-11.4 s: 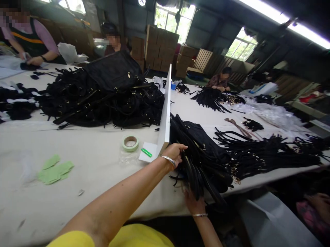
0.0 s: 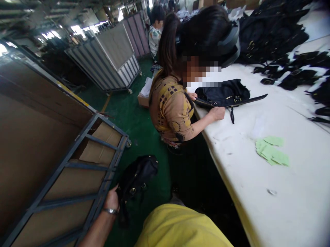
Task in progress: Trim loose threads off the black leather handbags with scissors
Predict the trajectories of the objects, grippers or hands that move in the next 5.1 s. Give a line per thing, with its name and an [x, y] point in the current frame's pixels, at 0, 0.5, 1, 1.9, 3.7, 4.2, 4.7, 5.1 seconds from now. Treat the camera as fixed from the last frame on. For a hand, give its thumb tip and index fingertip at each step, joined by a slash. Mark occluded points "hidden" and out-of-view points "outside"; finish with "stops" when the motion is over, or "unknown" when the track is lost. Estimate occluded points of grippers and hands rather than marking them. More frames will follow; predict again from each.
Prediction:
black leather handbag: [137, 180] [145, 178] [146, 184] [155, 188] [158, 190] [165, 186] [176, 188] [171, 196]
left hand: [125, 182]/[126, 183] [123, 170]/[127, 168] [124, 179]/[132, 172] [143, 194]/[146, 199] [147, 192]/[153, 191] unknown

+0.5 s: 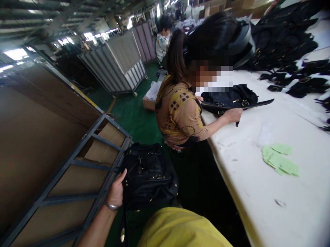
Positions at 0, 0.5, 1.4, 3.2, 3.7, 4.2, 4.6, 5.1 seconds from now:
black leather handbag: [148, 178] [151, 184] [161, 187] [163, 190] [170, 186] [181, 189] [176, 197] [172, 198]
left hand: [128, 169]/[132, 168] [130, 178]/[137, 171] [149, 192]/[150, 198] [152, 191]/[158, 191] unknown

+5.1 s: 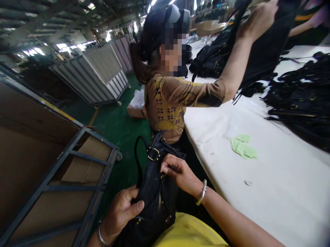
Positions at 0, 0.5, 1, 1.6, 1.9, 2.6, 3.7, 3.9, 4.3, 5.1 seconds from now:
black leather handbag: [154, 198] [152, 200] [153, 199] [152, 196] [152, 196] [158, 190] [165, 198] [166, 210] [163, 231] outside
left hand: [144, 201]/[151, 198] [148, 201]/[151, 204] [147, 197]/[153, 192] [150, 195]/[153, 195] [150, 193]/[151, 196] [157, 190]/[156, 197] [161, 190]/[159, 193] [165, 205]/[161, 208] [164, 232]/[161, 232] outside/[160, 246]
right hand: [161, 170]/[161, 176] [159, 177]/[159, 180] [162, 173]/[162, 178] [162, 171]/[163, 175] [161, 175]/[157, 177] [169, 175]/[167, 176] [189, 183]/[188, 183] [185, 196]/[182, 197] [175, 221]/[171, 220] [174, 236]/[174, 238]

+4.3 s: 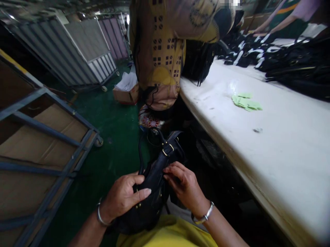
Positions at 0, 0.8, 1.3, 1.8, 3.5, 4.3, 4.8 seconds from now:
black leather handbag: [150, 189] [149, 210] [149, 208] [149, 207] [144, 212] [146, 200] [151, 193]
left hand: [150, 188]/[146, 193] [148, 208]/[143, 210] [148, 209]/[144, 209] [149, 207]/[146, 207] [147, 201]/[149, 197] [140, 194]/[133, 176] [144, 180]/[147, 173]
right hand: [168, 175]/[163, 174] [167, 191]/[166, 194] [168, 182]/[169, 190] [165, 183]/[166, 189] [165, 189]/[166, 188] [159, 186]/[157, 189] [184, 178]/[182, 183]

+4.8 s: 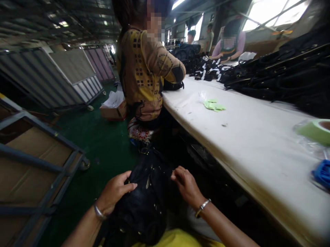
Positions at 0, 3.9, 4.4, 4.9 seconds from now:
black leather handbag: [144, 196] hidden hidden [130, 205]
green lighter: hidden outside [329, 166] [222, 170]
right hand: [174, 175]/[173, 180] outside unknown

